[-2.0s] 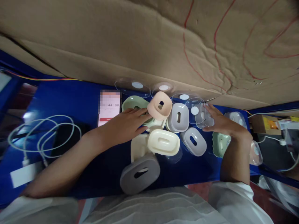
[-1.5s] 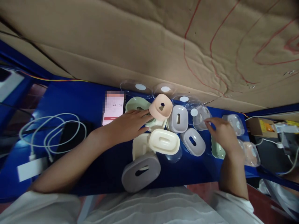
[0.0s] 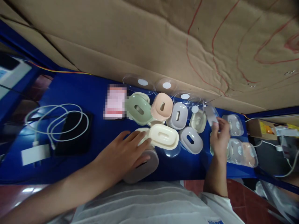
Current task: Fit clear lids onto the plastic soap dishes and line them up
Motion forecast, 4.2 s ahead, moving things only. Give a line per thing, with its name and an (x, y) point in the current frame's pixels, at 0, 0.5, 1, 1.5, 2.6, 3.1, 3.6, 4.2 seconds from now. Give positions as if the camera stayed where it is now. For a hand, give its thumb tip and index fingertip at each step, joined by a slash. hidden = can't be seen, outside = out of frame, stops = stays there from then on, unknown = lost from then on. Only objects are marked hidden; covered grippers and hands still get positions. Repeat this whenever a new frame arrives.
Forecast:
grey slotted soap tray: (143, 166) (143, 158) (144, 156) (148, 163) (180, 104) (178, 102) stops
lilac slotted soap tray: (179, 116) (179, 116) (178, 117) (185, 120) (189, 108) (189, 108) hidden hidden
green slotted soap tray: (219, 145) (219, 145) (219, 145) (219, 145) hidden (218, 142) (163, 126) (166, 109)
clear lid with sticker: hidden (224, 145) (224, 145) (224, 145) hidden (222, 144) (194, 109) hidden
left hand: (145, 154)/(151, 143) (140, 153)/(140, 138) (143, 150)/(146, 133) (141, 152)/(149, 146) (171, 108)/(178, 104) (175, 149)/(186, 152) (167, 139)/(170, 119) (156, 106)/(171, 114)
right hand: (216, 124)/(218, 118) (189, 128)/(184, 122) (180, 128)/(177, 121) (196, 125)/(190, 120) (208, 134)/(210, 124) (215, 144)/(226, 141) (192, 120)/(192, 105) (173, 139)/(166, 111)

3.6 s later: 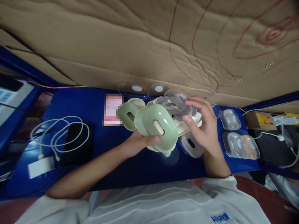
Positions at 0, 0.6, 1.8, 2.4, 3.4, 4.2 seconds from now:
green slotted soap tray: (129, 116) (129, 116) (129, 116) (141, 145) (136, 148) (136, 148)
green slotted soap tray: (158, 127) (158, 111) (174, 103) stops
grey slotted soap tray: (233, 144) (233, 144) (233, 144) (223, 133) (101, 115) (134, 99)
cream soap dish base: hidden (153, 129) (129, 106) stops
cream soap dish base: hidden hidden hidden hidden (106, 137) (117, 131)
clear lid with sticker: (236, 144) (236, 144) (236, 144) (229, 134) hidden hidden
left hand: (161, 138)/(165, 120) (147, 108)/(165, 114) (125, 117)/(124, 99) (134, 155)/(140, 149) (94, 121)/(97, 100) (94, 115)/(118, 108)
right hand: (183, 118)/(182, 104) (166, 137)/(158, 112) (218, 148)/(232, 140) (218, 138)/(234, 133) (123, 140)/(118, 115) (121, 156)/(113, 143)

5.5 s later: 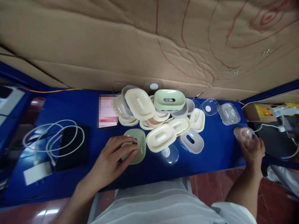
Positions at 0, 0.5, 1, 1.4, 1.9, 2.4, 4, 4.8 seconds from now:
peach slotted soap tray: (244, 136) (153, 150) (125, 152) (123, 147) (132, 115) (145, 100) stops
lilac slotted soap tray: (229, 113) (229, 113) (229, 113) (229, 113) (229, 113) (229, 113) (169, 152) (141, 160)
cream soap dish base: hidden hidden hidden hidden (121, 149) (124, 144) (175, 100) (175, 100)
clear lid with sticker: (248, 136) (166, 153) (122, 119) (118, 98) (118, 98) hidden hidden hidden
clear lid with sticker: (231, 113) (231, 113) (231, 113) (231, 113) (231, 113) (231, 113) (177, 150) (167, 97)
left hand: (135, 153)/(141, 149) (168, 181)/(148, 127) (82, 162)/(115, 124) (88, 146)/(122, 122) (82, 145)/(113, 121) (95, 138)/(119, 122) (159, 177)/(152, 130) (133, 180)/(148, 145)
right hand: (238, 139)/(250, 135) (163, 176)/(169, 144) (133, 146)/(132, 115) (118, 194)/(105, 157) (145, 133)/(128, 125) (121, 185)/(118, 160) (175, 175)/(183, 152) (168, 121)/(168, 102)

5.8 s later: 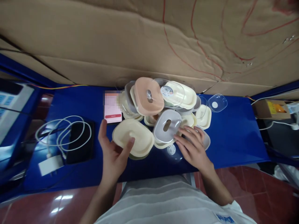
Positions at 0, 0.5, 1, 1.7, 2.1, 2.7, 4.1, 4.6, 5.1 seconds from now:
green slotted soap tray: (137, 139) (137, 139) (137, 139) (137, 139) (134, 140) (133, 140) stops
cream soap dish base: hidden (165, 152) (220, 116) (214, 101) stops
right hand: (179, 143)/(173, 139) (167, 183)/(166, 171) (216, 126)/(216, 124) (182, 160)/(179, 152) (162, 162)/(159, 153) (167, 157)/(162, 156) (188, 189)/(181, 188) (168, 178)/(163, 172) (179, 160)/(176, 151)

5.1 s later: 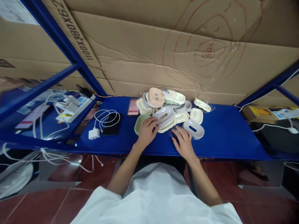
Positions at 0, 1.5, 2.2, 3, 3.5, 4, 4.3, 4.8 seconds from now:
lilac slotted soap tray: (164, 116) (155, 140) (156, 142) (159, 137) (160, 138) (159, 134) (159, 133) (220, 125)
clear lid with sticker: (172, 133) (172, 133) (175, 129) (158, 134) (159, 135) (158, 131) (159, 132) (221, 124)
left hand: (159, 125)/(160, 123) (149, 152)/(151, 143) (149, 151)/(151, 143) (154, 149)/(154, 133) (155, 149)/(157, 136) (155, 148)/(155, 133) (155, 149)/(155, 134) (145, 136)/(143, 126)
right hand: (174, 137)/(172, 130) (161, 149)/(157, 147) (169, 147)/(168, 138) (167, 150)/(162, 144) (169, 154)/(164, 146) (167, 150)/(162, 140) (168, 150)/(162, 140) (215, 134)/(231, 129)

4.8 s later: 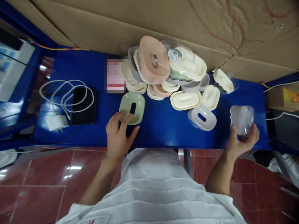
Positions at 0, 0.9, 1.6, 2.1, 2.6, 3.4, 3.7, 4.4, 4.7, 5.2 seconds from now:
lilac slotted soap tray: (203, 118) (190, 124) (180, 139) (173, 130) (174, 117) (171, 116) stops
green slotted soap tray: (132, 108) (141, 114) stops
cream soap dish base: (186, 100) (186, 100) (191, 114) (175, 115) hidden hidden hidden hidden hidden hidden
clear lid with sticker: (245, 120) (238, 119) stops
clear lid with sticker: (206, 94) (206, 94) (206, 94) (206, 94) (206, 94) (211, 95) (201, 103) (185, 106) (167, 120) (166, 122)
left hand: (137, 128)/(133, 117) (165, 143)/(176, 139) (168, 145)/(172, 145) (161, 141)/(165, 140) (164, 127)/(170, 124) (164, 125)/(168, 123) (163, 127)/(166, 125) (160, 139)/(167, 135) (159, 137)/(162, 129) (159, 134)/(161, 123)
right hand: (226, 127)/(252, 125) (195, 126)/(190, 119) (199, 114)/(197, 107) (186, 116)/(183, 107) (176, 133)/(174, 125) (210, 101)/(207, 97) (218, 106)/(224, 96) (190, 121)/(191, 108) (178, 135)/(178, 125) (173, 138)/(168, 133)

